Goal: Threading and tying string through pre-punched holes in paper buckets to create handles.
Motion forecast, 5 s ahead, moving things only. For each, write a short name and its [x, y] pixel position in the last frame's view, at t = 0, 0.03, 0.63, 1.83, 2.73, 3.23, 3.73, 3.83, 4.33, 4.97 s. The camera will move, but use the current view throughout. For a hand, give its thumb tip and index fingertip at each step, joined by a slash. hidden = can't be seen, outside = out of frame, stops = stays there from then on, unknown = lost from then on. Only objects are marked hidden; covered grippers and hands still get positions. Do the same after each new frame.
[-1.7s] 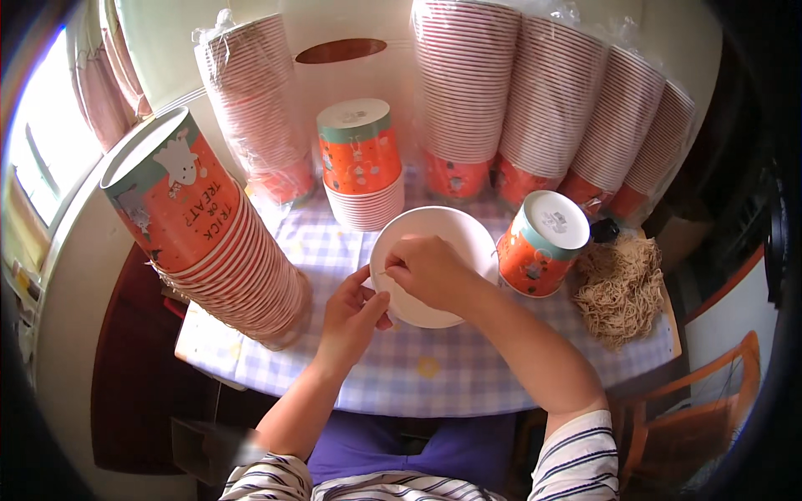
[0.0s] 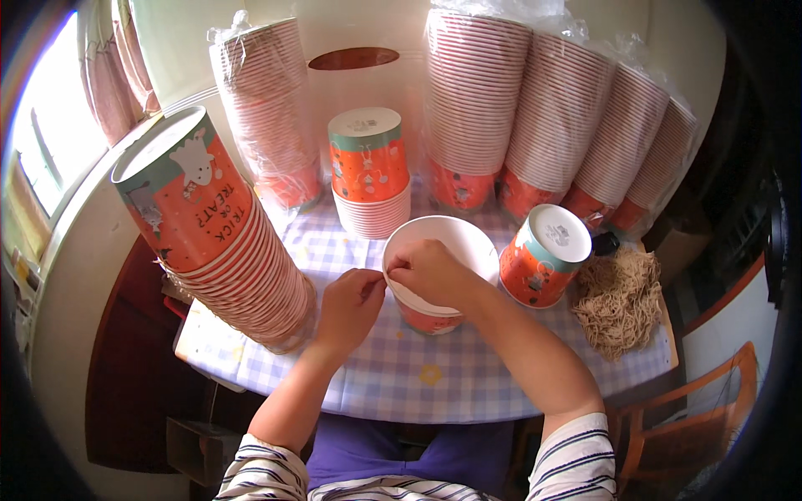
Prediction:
orange paper bucket with white interior: [440, 273] [439, 273] [433, 266] [435, 270] [435, 275] [434, 275] [429, 267] stops
piece of tan twine: [383, 272] [383, 271] [416, 300] [420, 313] [406, 310] [418, 311] [431, 284] [428, 282] [424, 278] [423, 276]
left hand: [381, 285]/[380, 275] [381, 284]/[379, 275] [385, 345]/[388, 345] [413, 318]/[417, 306] [398, 330]/[394, 324] [395, 333]/[390, 328] [399, 323]/[396, 317] [400, 322]/[396, 316] [396, 323]/[388, 315] [393, 323]/[386, 317]
right hand: [392, 273]/[391, 270] [392, 274]/[392, 270] [448, 307]/[446, 295] [417, 308]/[411, 298] [415, 327]/[414, 315] [409, 341]/[412, 333] [423, 325]/[425, 320] [422, 323]/[425, 318] stops

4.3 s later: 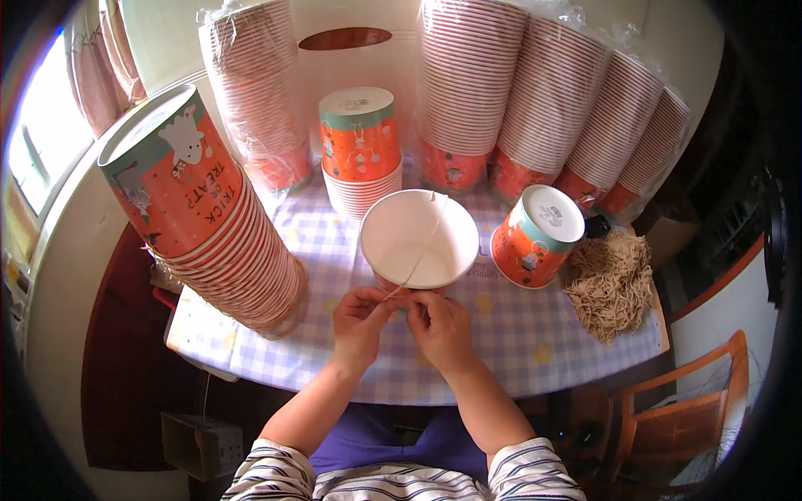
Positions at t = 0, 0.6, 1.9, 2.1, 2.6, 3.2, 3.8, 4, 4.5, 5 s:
orange paper bucket with white interior: [419, 244] [419, 247] [399, 238] stops
piece of tan twine: [419, 258] [418, 256] [407, 255] [407, 254] [406, 253] [408, 242] [403, 242] [392, 248] [386, 254] [387, 254]
left hand: [391, 304]/[383, 296] [387, 304]/[381, 298] [397, 306]/[393, 300] [398, 307]/[395, 300] [400, 311]/[397, 300] [412, 283]/[394, 285] [403, 278]/[396, 279] [391, 293]/[389, 290] [395, 305]/[385, 300] [390, 306]/[384, 297]

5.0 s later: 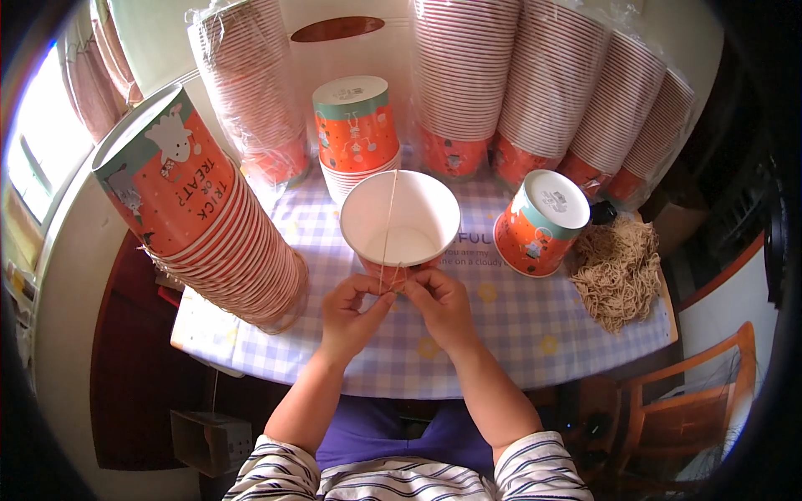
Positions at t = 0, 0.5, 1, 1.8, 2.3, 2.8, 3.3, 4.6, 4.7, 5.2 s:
left hand: [390, 298]/[383, 289] [390, 295]/[387, 286] [389, 293]/[381, 288] [388, 287]/[377, 285] [392, 286]/[376, 290] [386, 285]/[371, 288] [378, 278]/[370, 284] [386, 287]/[373, 288] [385, 286]/[372, 287] [379, 280]/[366, 281]

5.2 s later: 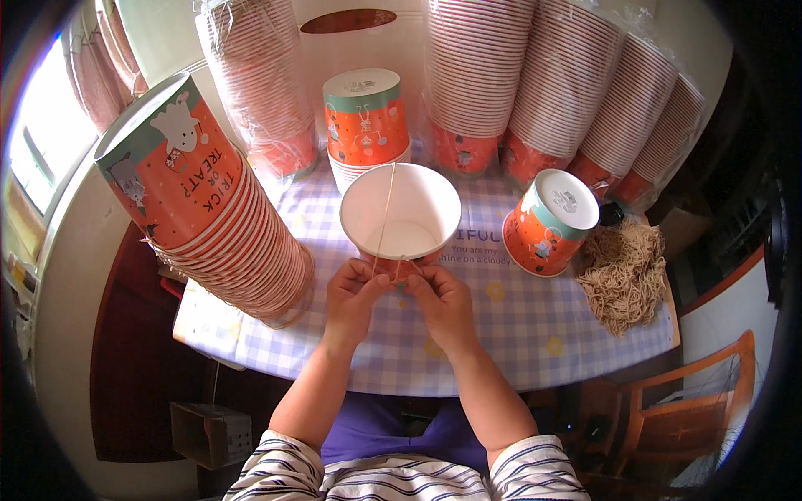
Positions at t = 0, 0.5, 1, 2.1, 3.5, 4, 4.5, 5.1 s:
piece of tan twine: [380, 238] [380, 238] [381, 238] [381, 239] [363, 236] [362, 237] [362, 238] [370, 234]
left hand: [388, 276]/[374, 277] [394, 283]/[379, 278] [391, 283]/[379, 281] [390, 285]/[392, 281] [400, 285]/[399, 272] [397, 288]/[396, 279] [399, 290]/[398, 281] [399, 298]/[401, 289]
right hand: [411, 276]/[406, 277] [414, 275]/[408, 275] [416, 274]/[411, 275] [395, 286]/[395, 279] [414, 266]/[407, 265] [407, 278]/[403, 271] [404, 279]/[403, 273] [405, 263]/[402, 265]

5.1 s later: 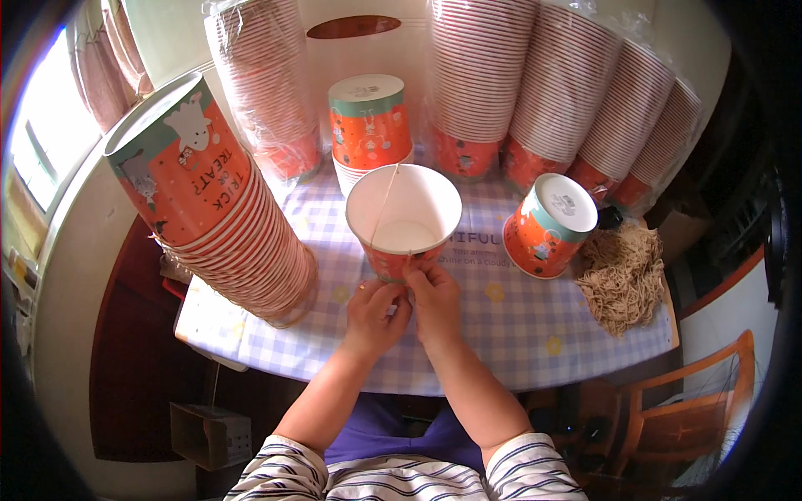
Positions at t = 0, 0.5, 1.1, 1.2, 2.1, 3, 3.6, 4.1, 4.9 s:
orange paper bucket with white interior: [403, 222] [403, 220] [404, 220] [405, 220] [407, 216] [420, 216] stops
piece of tan twine: [373, 235] [377, 234] [376, 233] [376, 232] [395, 209] [405, 211] [402, 210] [408, 209] [412, 211]
left hand: [401, 299]/[403, 289] [401, 300]/[404, 295] [399, 299]/[402, 292] [399, 299]/[402, 291] [406, 258]/[400, 250] [404, 261]/[412, 243] [400, 258]/[406, 244] [369, 206]/[357, 194] [363, 194]/[363, 186]
right hand: [407, 264]/[405, 266] [416, 256]/[411, 259] [412, 261]/[408, 263] [411, 261]/[407, 264] [406, 262]/[402, 265] [402, 266]/[396, 270] [398, 267]/[393, 268] [426, 258]/[422, 264] [472, 238]/[459, 235]

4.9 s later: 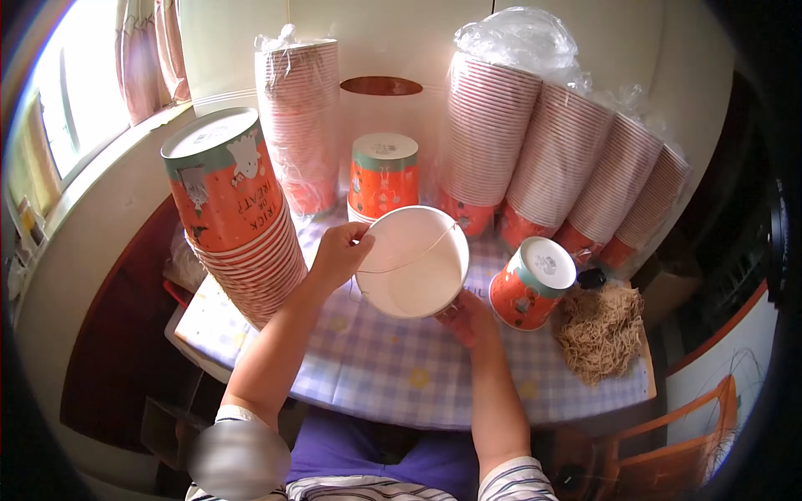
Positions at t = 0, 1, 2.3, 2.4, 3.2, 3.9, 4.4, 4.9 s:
orange paper bucket with white interior: [414, 263] [421, 244] [392, 266] [392, 266] [391, 268] [408, 284] [440, 288] [446, 284]
piece of tan twine: [411, 259] [368, 280] [432, 284] [432, 285] [433, 288] [427, 299] [423, 307] [431, 310]
left hand: [371, 240]/[371, 232] [424, 327]/[427, 308] [433, 287]/[416, 293] [432, 288]/[416, 293] [434, 293]/[421, 291] [357, 267]/[354, 258] [426, 318]/[412, 306] [429, 319]/[422, 312]
right hand: [461, 289]/[449, 285] [460, 286]/[460, 285] [423, 300]/[423, 297] [422, 301]/[422, 297] [426, 305]/[426, 296] [440, 311]/[434, 301] [488, 315]/[476, 294] [446, 317]/[439, 298]

